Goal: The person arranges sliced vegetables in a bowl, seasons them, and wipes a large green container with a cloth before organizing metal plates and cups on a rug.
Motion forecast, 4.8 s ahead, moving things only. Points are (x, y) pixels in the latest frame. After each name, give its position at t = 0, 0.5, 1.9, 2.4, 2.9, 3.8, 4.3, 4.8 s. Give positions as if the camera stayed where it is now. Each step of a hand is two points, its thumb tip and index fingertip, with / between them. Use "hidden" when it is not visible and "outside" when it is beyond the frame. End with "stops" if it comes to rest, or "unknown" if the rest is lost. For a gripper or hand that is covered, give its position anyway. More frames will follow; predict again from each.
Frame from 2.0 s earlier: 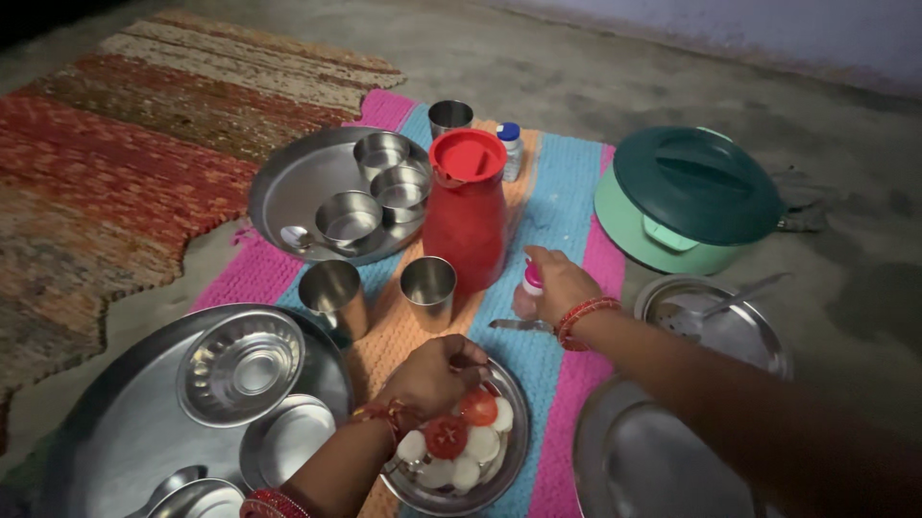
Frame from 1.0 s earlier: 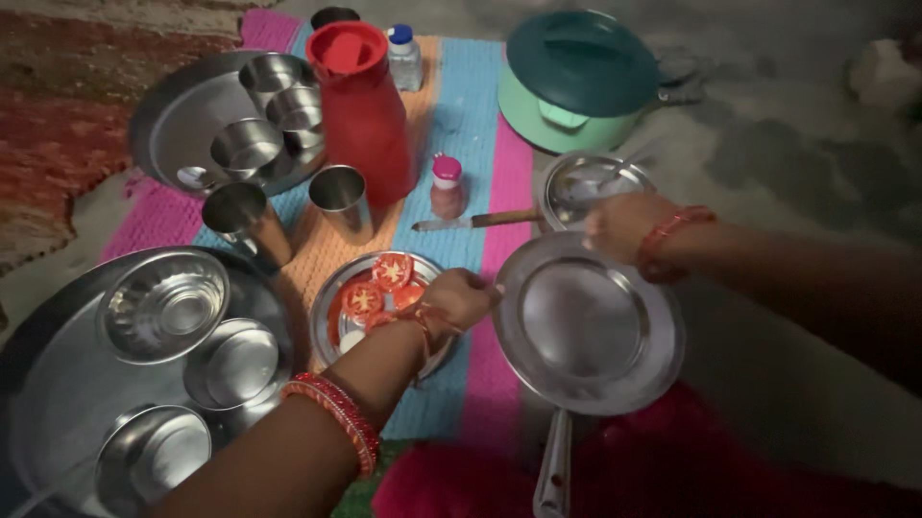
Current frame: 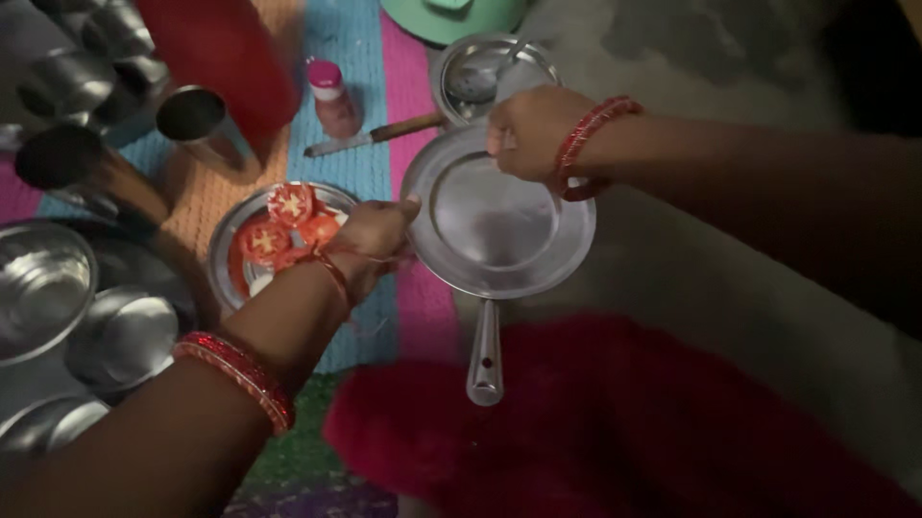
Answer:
steel-handled pan covered with a steel plate: (497, 211) (518, 214) (507, 217) (520, 213) (504, 208) (506, 202) (494, 231) (313, 478)
left hand: (416, 196)/(418, 225) (429, 204)/(428, 227) (440, 237)/(414, 249) (428, 245)/(387, 263) (421, 250)/(442, 263) (439, 237)/(431, 232) (410, 282)/(412, 273) outside
right hand: (505, 164)/(504, 153) (529, 144)/(517, 134) (490, 171)/(482, 163) (498, 150)/(490, 149) (504, 184)/(492, 126) (556, 161)/(562, 125) (535, 168)/(536, 119) (367, 362)/(338, 292)

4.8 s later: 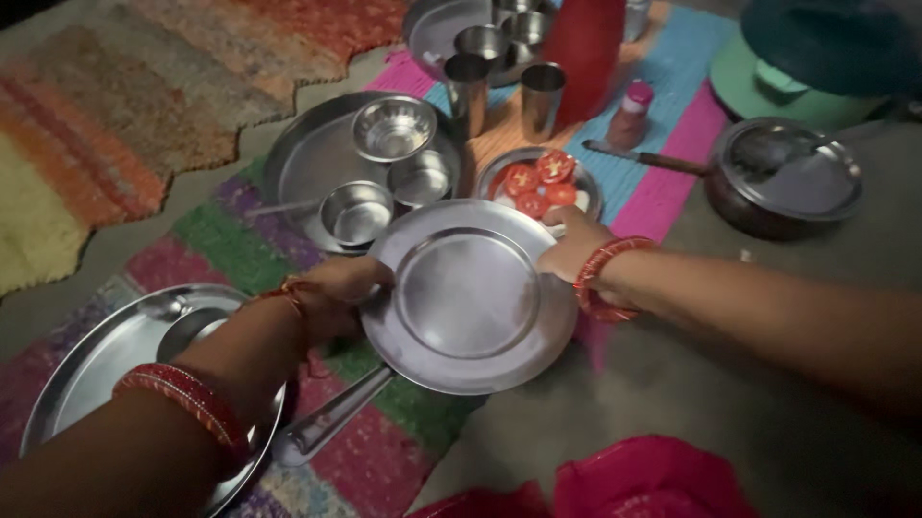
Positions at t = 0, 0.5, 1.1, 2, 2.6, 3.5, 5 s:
steel-handled pan covered with a steel plate: (468, 295) (425, 314) (441, 316) (521, 217) stops
left hand: (391, 277)/(395, 286) (351, 355)/(366, 336) (376, 318)/(381, 328) (562, 205)/(548, 152) (736, 207)/(719, 197) (830, 107)/(772, 94) (640, 136)/(632, 136)
right hand: (536, 265)/(546, 220) (502, 276)/(502, 235) (514, 271)/(508, 234) (570, 182)/(561, 177) (844, 150)/(832, 142) (843, 105)/(834, 109) (672, 166)/(658, 155)

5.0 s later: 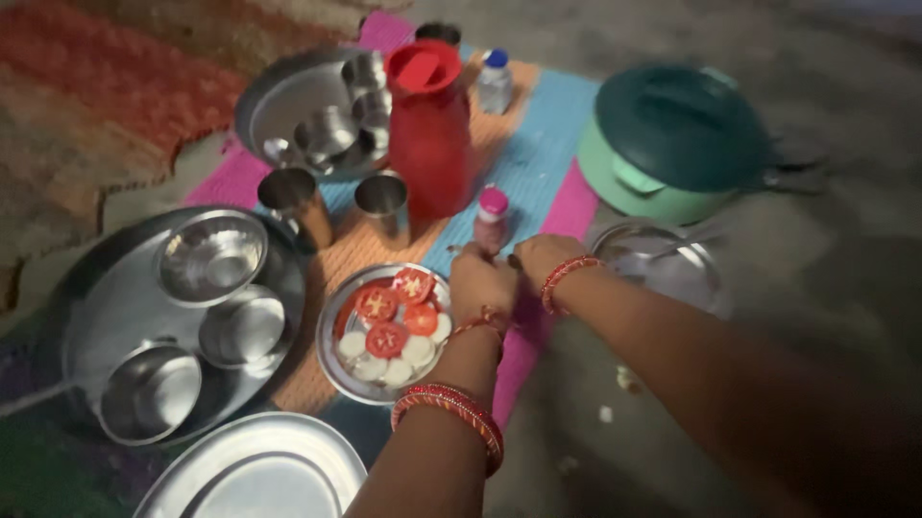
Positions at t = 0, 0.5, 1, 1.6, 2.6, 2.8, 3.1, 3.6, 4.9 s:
pink-capped spice shaker: (491, 220) (491, 220) (491, 220) (491, 220) (535, 118) (530, 129) (540, 144) (534, 135) (534, 135)
wooden-handled knife: (513, 259) (514, 265) (524, 463) hidden hidden hidden hidden hidden (499, 414)
small pot with steel lid and slotted spoon: (660, 270) (660, 270) (660, 270) (660, 270) (660, 270) (660, 270) (660, 270) (658, 286) (535, 243)
left hand: (492, 257)/(488, 252) (495, 259)/(489, 252) (536, 314)/(526, 318) (510, 217)/(497, 209) (548, 115)/(538, 112) (534, 131)/(530, 131) (550, 191)/(549, 209) (576, 246)/(558, 277) (480, 267)/(483, 278)
right hand: (537, 277)/(523, 261) (547, 307)/(542, 300) (522, 434)/(513, 413) (534, 215)/(533, 151) (536, 110)/(541, 81) (534, 127)/(533, 95) (566, 152)/(557, 126) (617, 227)/(605, 222) (588, 198)/(578, 181)

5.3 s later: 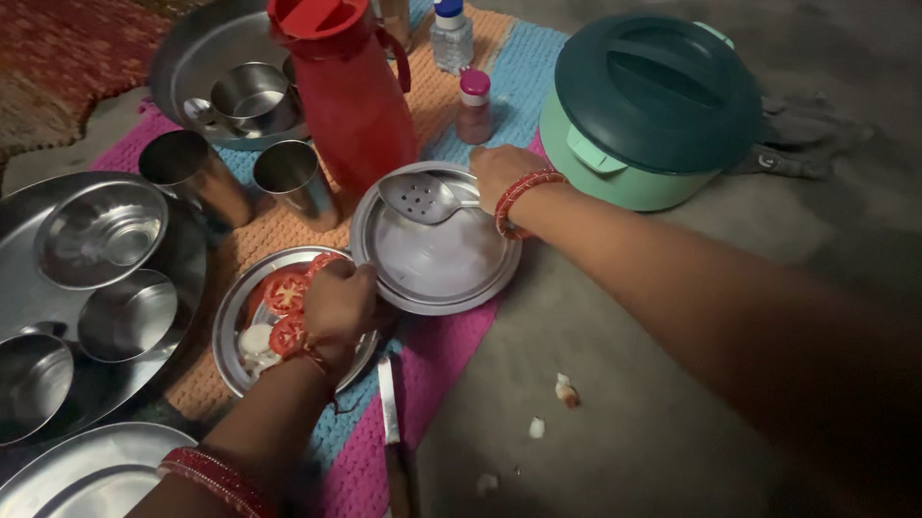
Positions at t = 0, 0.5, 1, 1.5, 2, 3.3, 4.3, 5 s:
green lidded casserole: (651, 109) (651, 109) (651, 109) (651, 109) (651, 109) (652, 108) (615, 43) (601, 43)
grey cloth: (800, 141) (800, 141) (800, 141) (800, 141) (800, 141) (800, 141) (800, 141) (761, 110)
left hand: (368, 269)/(376, 285) (435, 213)/(398, 170) (514, 117)/(477, 107) (587, 129)/(544, 114) (558, 94)/(526, 89) (618, 102)/(588, 128) (579, 56)/(538, 61) (704, 90)/(676, 35)
right hand: (497, 186)/(488, 176) (475, 168)/(474, 139) (503, 116)/(504, 112) (597, 135)/(583, 121) (566, 63)/(551, 48) (683, 54)/(709, 30) outside (694, 125)/(686, 116)

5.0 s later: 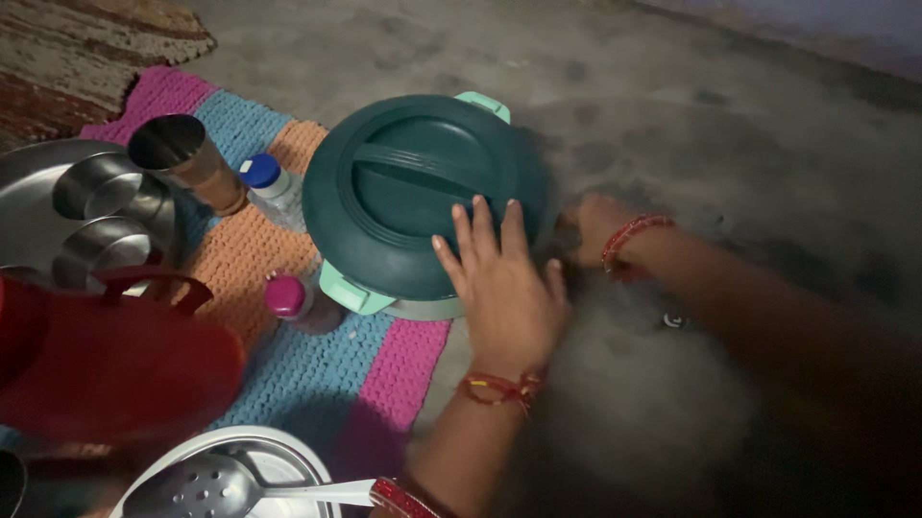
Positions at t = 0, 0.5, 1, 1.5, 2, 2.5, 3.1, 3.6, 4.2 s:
grey cloth: (634, 266) (620, 253) (515, 226) (497, 224) (448, 286) (443, 201) (480, 227) (511, 184) (534, 274)
left hand: (553, 265)/(505, 199) (446, 232)/(379, 181) (364, 230)/(303, 200) (366, 238)/(312, 202) (363, 235)/(311, 205) (367, 225)/(318, 192) (368, 235)/(321, 195) (447, 215)/(397, 171) (441, 214)/(402, 166)
right hand: (576, 241)/(566, 226) (569, 128)/(560, 140) (385, 211)/(333, 160) (426, 255)/(371, 216) (375, 172)/(347, 99) (382, 207)/(372, 180) (444, 248)/(426, 217) (486, 158)/(499, 122) (521, 252)/(547, 206)

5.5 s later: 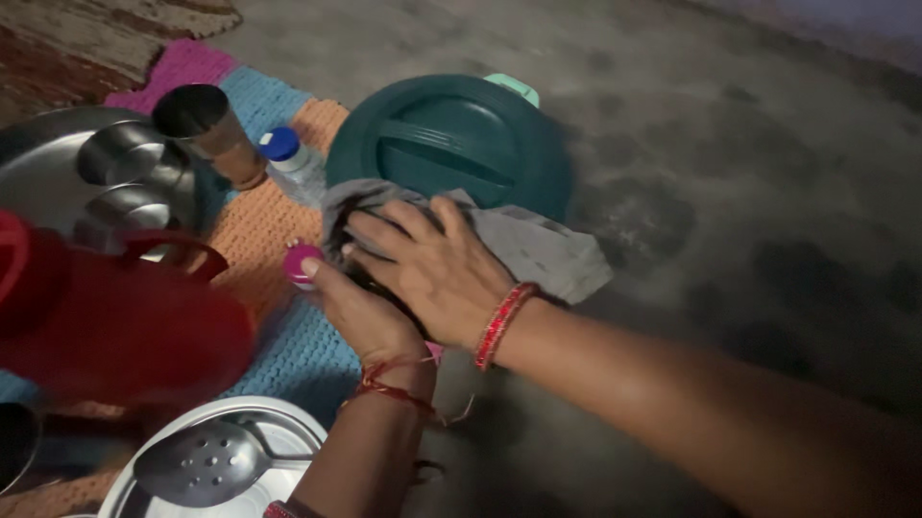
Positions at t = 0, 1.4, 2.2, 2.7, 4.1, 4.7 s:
grey cloth: (468, 242) (531, 171) (518, 175) (547, 242) (495, 187) (560, 254)
left hand: (302, 260)/(338, 236) (442, 183)/(381, 144) (427, 188)/(371, 135) (425, 188)/(350, 153) (392, 174)/(333, 162) (394, 180)/(348, 167)
right hand: (385, 280)/(352, 249) (488, 104)/(470, 67) (449, 100)/(454, 66) (515, 177)/(537, 146) (417, 125)/(443, 112) (516, 180)/(547, 169)

